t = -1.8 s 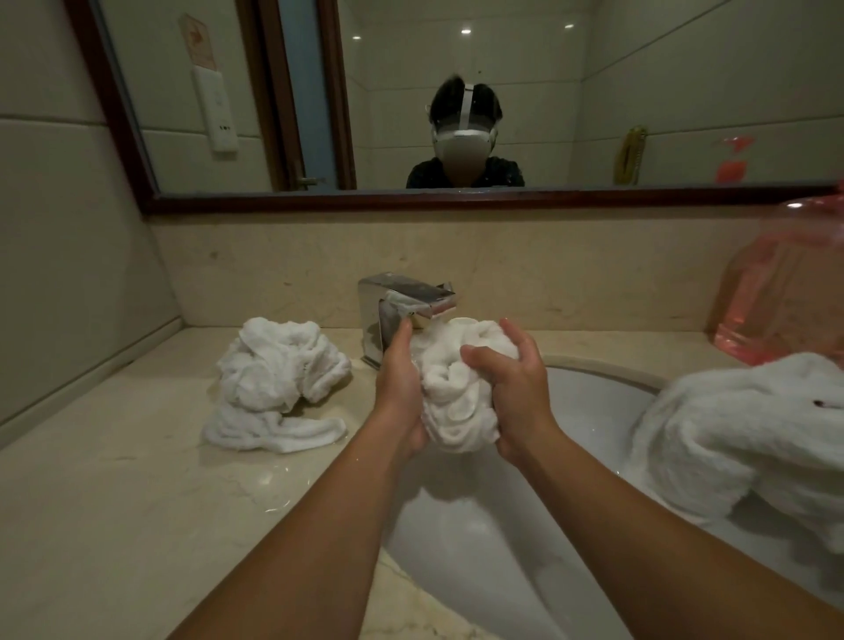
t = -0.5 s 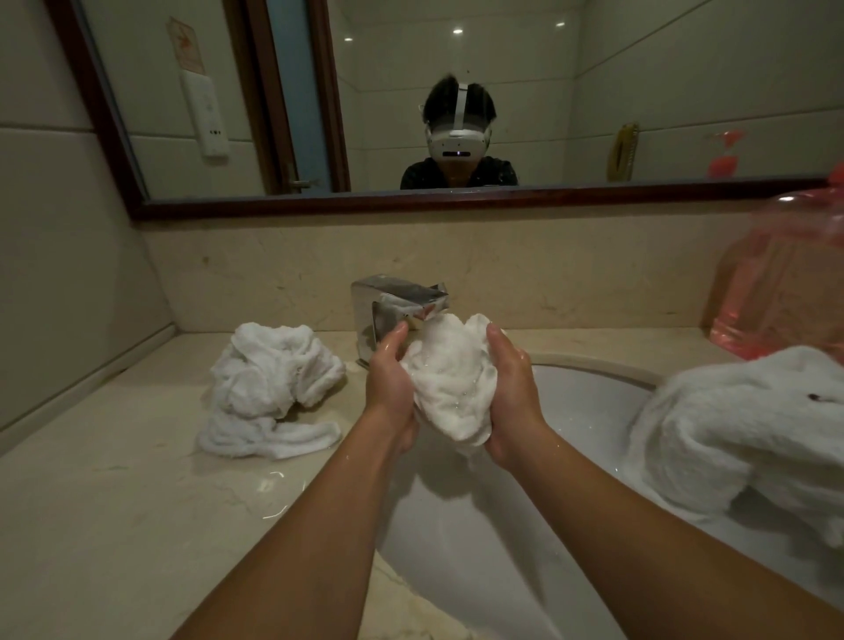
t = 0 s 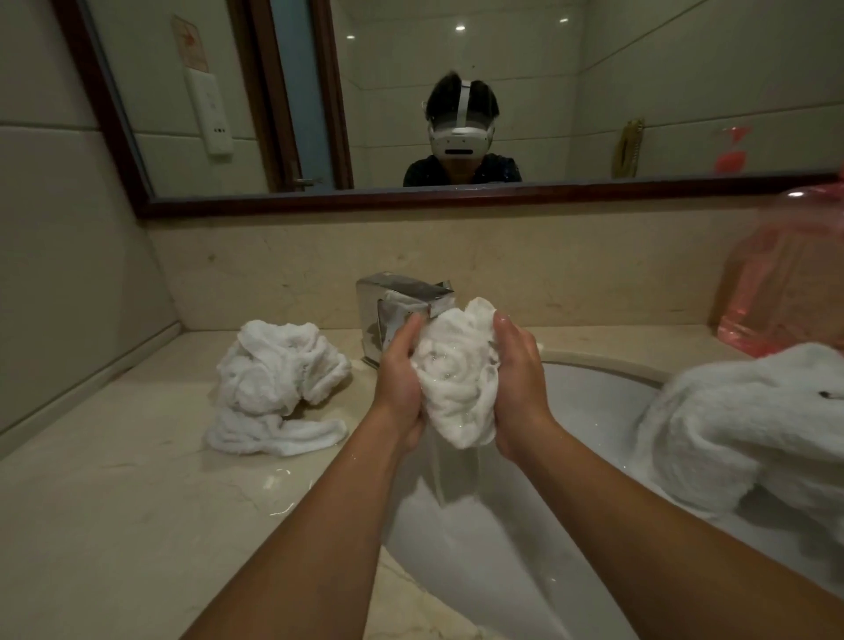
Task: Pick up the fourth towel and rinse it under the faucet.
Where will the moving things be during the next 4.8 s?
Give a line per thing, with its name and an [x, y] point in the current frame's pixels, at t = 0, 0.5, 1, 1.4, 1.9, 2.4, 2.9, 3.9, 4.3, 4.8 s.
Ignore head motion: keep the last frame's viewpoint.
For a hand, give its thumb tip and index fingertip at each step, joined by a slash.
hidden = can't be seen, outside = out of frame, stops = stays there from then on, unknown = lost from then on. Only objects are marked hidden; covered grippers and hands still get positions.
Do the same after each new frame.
white towel with red flower logo: [458, 373] [457, 386] [458, 389] [454, 380] [453, 391] [452, 390] [472, 378] [464, 387] [455, 393] [455, 394]
left hand: [421, 312]/[460, 334] [413, 308]/[472, 343] [452, 334]/[457, 343] [414, 321]/[441, 335] [423, 322]/[458, 348] [421, 326]/[439, 340] [438, 317]/[453, 343] [443, 356]/[454, 360] [426, 326]/[460, 339] [421, 308]/[437, 338]
right hand: [497, 314]/[487, 322] [489, 322]/[489, 321] [478, 327]/[487, 321] [487, 325]/[462, 341] [470, 320]/[466, 338] [474, 327]/[475, 357] [523, 314]/[513, 332] [489, 315]/[495, 323] [478, 313]/[470, 328] [483, 318]/[474, 340]

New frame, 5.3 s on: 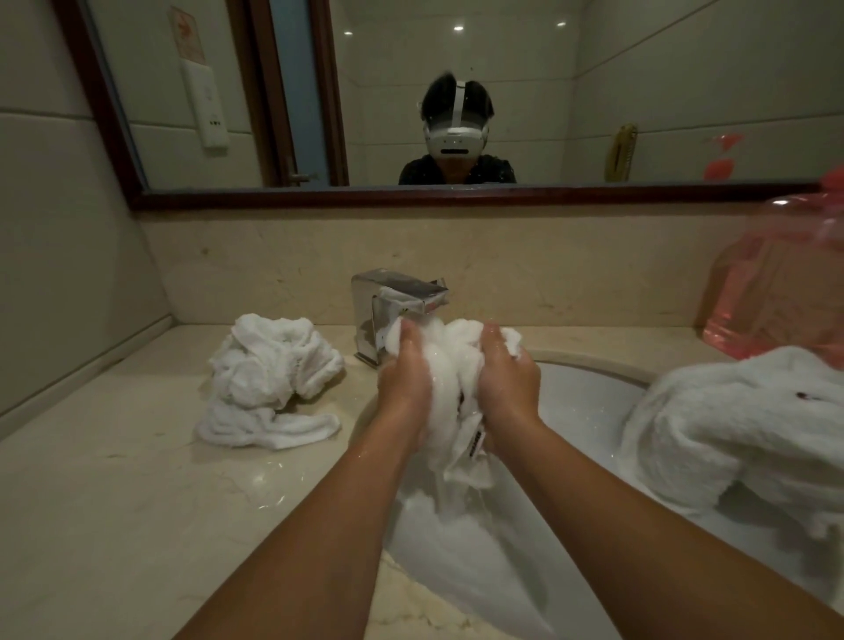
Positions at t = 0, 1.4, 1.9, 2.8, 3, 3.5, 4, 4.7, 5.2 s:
white towel with red flower logo: [452, 392] [452, 382] [461, 383] [461, 393] [453, 386] [436, 382] [453, 382] [468, 385] [478, 373]
left hand: [404, 307]/[420, 346] [409, 319]/[462, 340] [452, 315]/[448, 318] [449, 318]/[445, 331] [399, 315]/[420, 344] [368, 307]/[421, 323] [421, 327]/[463, 351] [435, 328]/[438, 332] [435, 319]/[453, 353]
right hand: [486, 322]/[475, 341] [479, 313]/[485, 320] [471, 306]/[485, 325] [474, 327]/[481, 338] [478, 315]/[484, 330] [478, 328]/[426, 360] [484, 318]/[454, 342] [462, 337]/[434, 358] [504, 323]/[487, 332]

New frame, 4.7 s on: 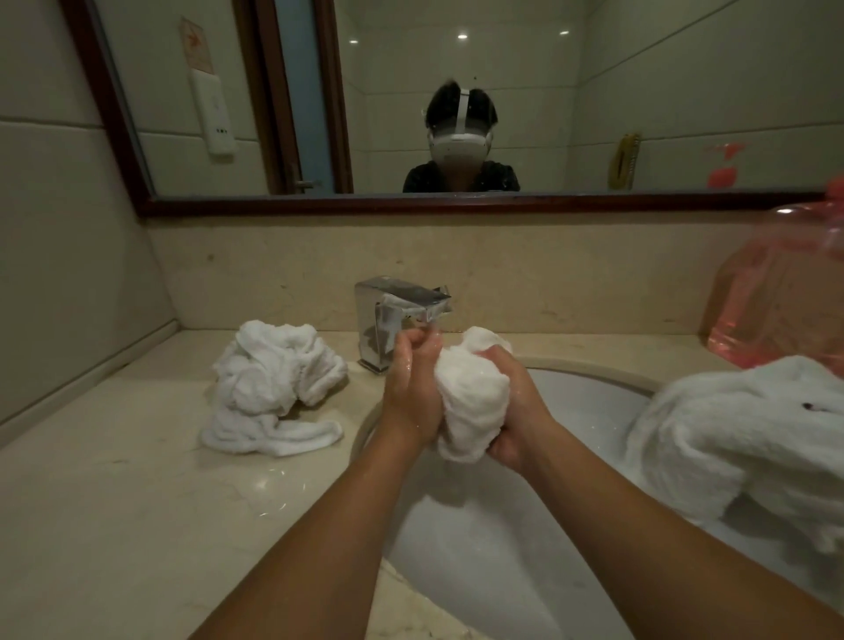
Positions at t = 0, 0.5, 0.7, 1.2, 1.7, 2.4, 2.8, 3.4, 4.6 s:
white towel with red flower logo: [471, 393] [481, 381] [476, 378] [467, 383] [467, 384] [455, 397] [441, 381] [452, 392] [466, 388]
left hand: [438, 336]/[441, 340] [438, 327]/[455, 360] [448, 327]/[462, 359] [424, 331]/[432, 347] [425, 321]/[450, 351] [443, 324]/[447, 349] [392, 331]/[429, 339] [428, 326]/[450, 343] [452, 325]/[433, 369]
right hand: [465, 345]/[437, 365] [507, 331]/[490, 340] [473, 337]/[464, 344] [468, 338]/[440, 361] [479, 355]/[449, 360] [454, 340]/[488, 334] [473, 333]/[477, 329] [478, 330]/[466, 337] [491, 325]/[495, 333]

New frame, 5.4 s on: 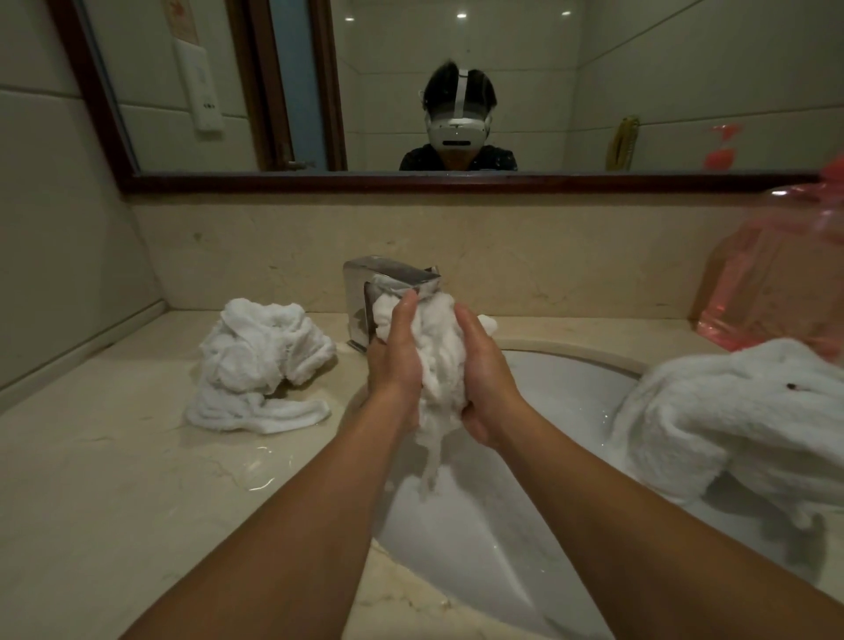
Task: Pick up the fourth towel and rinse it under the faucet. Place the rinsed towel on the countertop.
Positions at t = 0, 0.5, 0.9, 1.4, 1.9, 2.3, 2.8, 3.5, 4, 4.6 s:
white towel with red flower logo: [438, 363] [451, 347] [454, 349] [447, 372] [439, 359] [451, 374] [445, 353] [439, 354] [382, 340] [253, 390]
left hand: [417, 291]/[427, 318] [440, 305]/[438, 320] [437, 314]/[433, 328] [421, 294]/[434, 343] [379, 309]/[413, 315] [430, 299]/[449, 330] [425, 312]/[444, 328] [426, 308]/[425, 330] [345, 258]/[345, 296] [263, 309]/[273, 279]
right hand: [449, 301]/[427, 326] [464, 307]/[469, 332] [466, 319]/[466, 336] [465, 310]/[473, 335] [496, 315]/[431, 351] [484, 300]/[464, 323] [478, 292]/[446, 313] [451, 317]/[453, 323] [430, 298]/[441, 317] [315, 327]/[347, 351]

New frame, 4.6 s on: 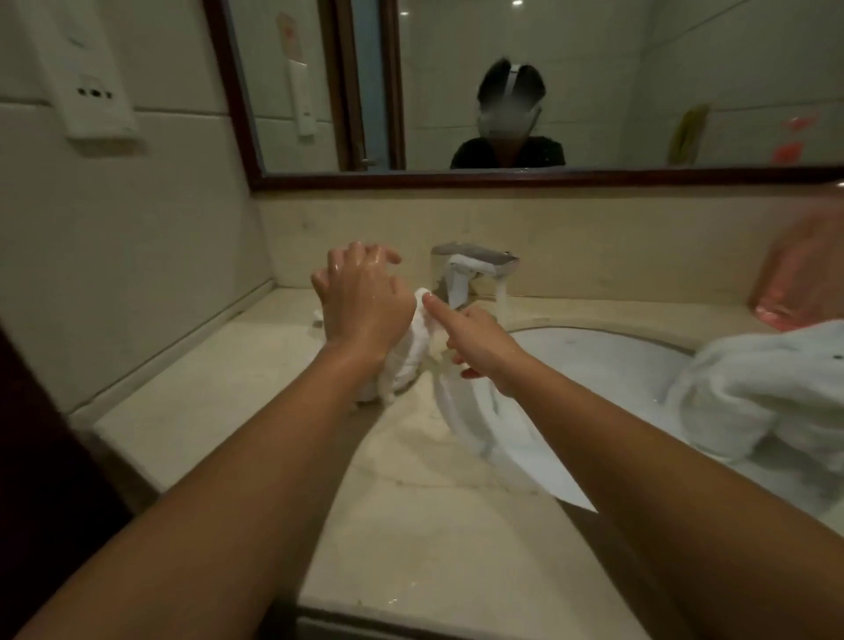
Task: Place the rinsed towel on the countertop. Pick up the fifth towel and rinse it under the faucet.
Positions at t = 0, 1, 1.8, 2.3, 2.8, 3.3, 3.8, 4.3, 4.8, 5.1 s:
white towel with red flower logo: [772, 400] [796, 391] [520, 351] [531, 336] [518, 350] [534, 346] [522, 358] [513, 360] [513, 361] [506, 353]
left hand: [386, 280]/[390, 258] [743, 320]/[740, 341] [484, 306]/[489, 309] [505, 304]/[514, 303] [498, 293]/[509, 310] [492, 275]/[490, 317] [502, 290]/[508, 318] [502, 292]/[522, 319] [483, 286]/[503, 321] [467, 292]/[504, 312]
right hand: [423, 294]/[438, 318] [818, 333]/[804, 337] [524, 328]/[523, 339] [525, 340]/[557, 292] [514, 306]/[528, 316] [545, 299]/[565, 296] [559, 300]/[560, 289] [530, 293]/[515, 321] [531, 307]/[548, 300] [520, 299]/[504, 324]

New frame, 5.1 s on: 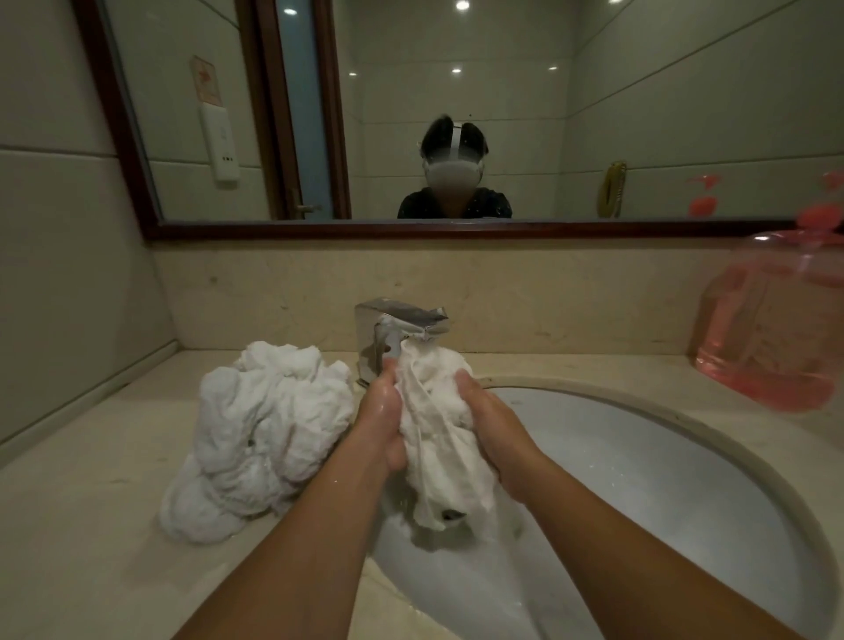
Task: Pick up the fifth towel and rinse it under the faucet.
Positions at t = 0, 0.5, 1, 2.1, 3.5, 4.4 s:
white towel with red flower logo: [442, 429] [451, 435] [445, 417] [440, 410] [443, 423] [440, 417]
left hand: [396, 356]/[439, 377] [437, 345]/[432, 367] [384, 347]/[430, 375] [375, 338]/[391, 361] [393, 335]/[426, 373] [373, 347]/[399, 381]
right hand: [453, 365]/[442, 390] [470, 359]/[453, 385] [470, 356]/[457, 361] [482, 357]/[430, 409] [479, 353]/[470, 370] [471, 351]/[467, 365]

